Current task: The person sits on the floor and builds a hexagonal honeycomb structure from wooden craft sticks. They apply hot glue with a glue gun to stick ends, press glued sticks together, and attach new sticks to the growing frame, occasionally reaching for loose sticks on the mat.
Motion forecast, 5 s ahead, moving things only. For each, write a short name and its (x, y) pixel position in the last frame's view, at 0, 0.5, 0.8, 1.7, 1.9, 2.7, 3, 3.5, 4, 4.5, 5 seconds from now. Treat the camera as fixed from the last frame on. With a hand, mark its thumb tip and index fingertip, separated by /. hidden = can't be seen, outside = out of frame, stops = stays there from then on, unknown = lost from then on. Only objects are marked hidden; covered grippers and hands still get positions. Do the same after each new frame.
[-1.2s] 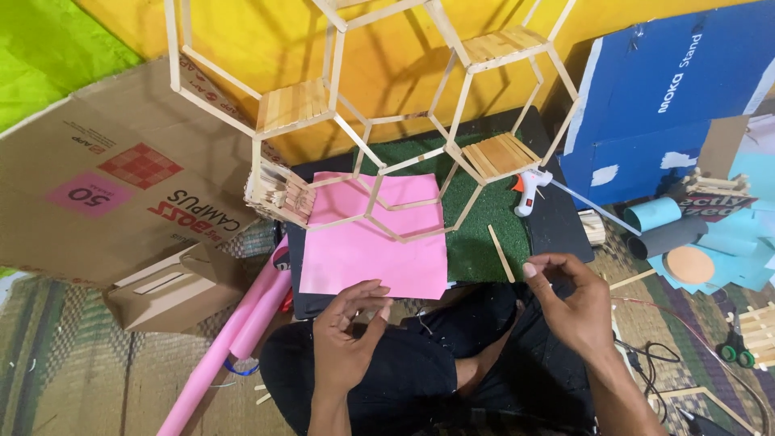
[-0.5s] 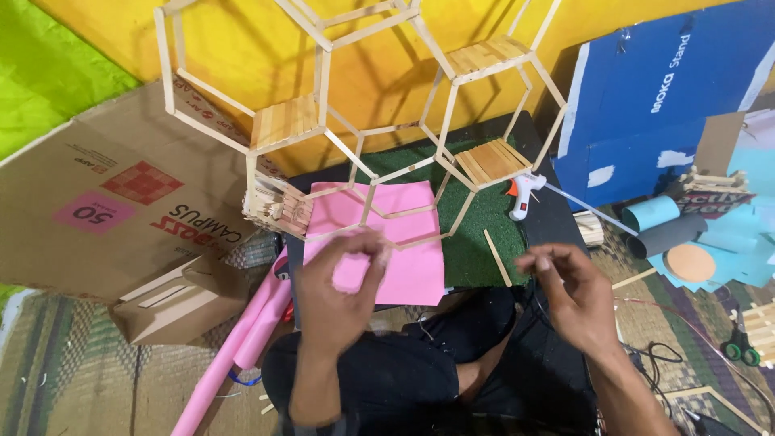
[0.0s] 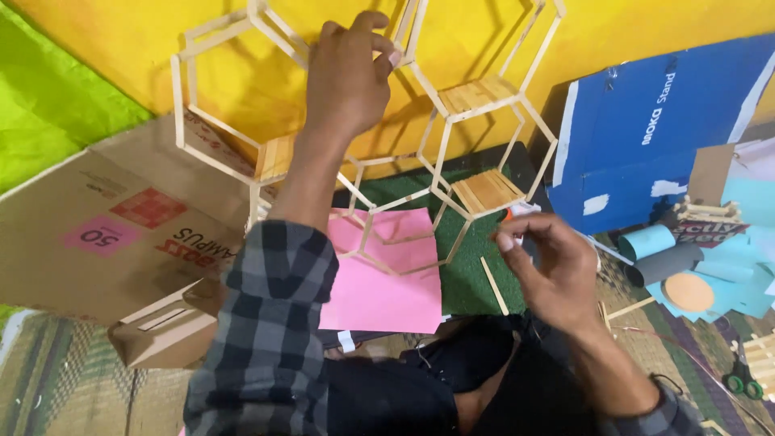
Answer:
left hand: (382, 61)/(384, 23) (411, 56)/(399, 19) (409, 57)/(389, 7) (326, 352)/(297, 315) (328, 350)/(298, 311) (350, 353)/(335, 304) (381, 353)/(350, 302) (378, 350)/(363, 306) (384, 356)/(369, 309) (393, 363)/(377, 314) (375, 364)/(373, 317)
right hand: (501, 246)/(504, 229) (503, 226)/(511, 207) (511, 226)/(520, 206) (602, 304)/(608, 302) (626, 321)/(636, 328) (646, 338)/(653, 344) (649, 339)/(655, 343) (651, 365)/(663, 372) (650, 327)/(653, 333) (596, 285)/(598, 299) (519, 255)/(537, 249)

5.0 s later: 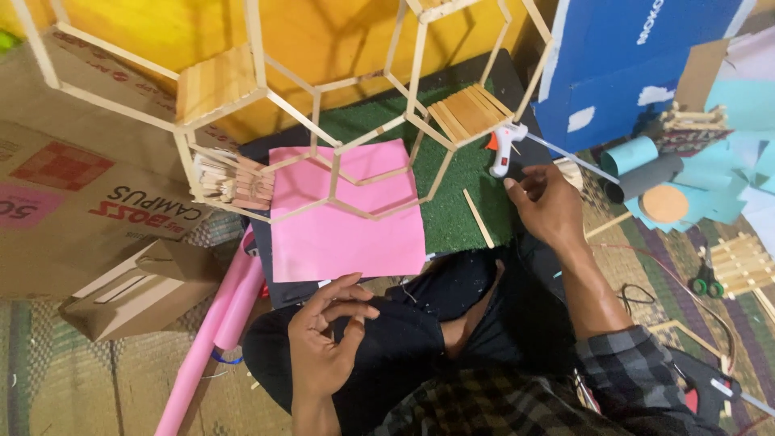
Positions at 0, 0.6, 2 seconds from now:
left hand: (363, 325)/(355, 277) (360, 313)/(335, 273) (206, 365)/(159, 352)
right hand: (511, 185)/(530, 177) (499, 178)/(521, 176) (466, 293)/(462, 286)

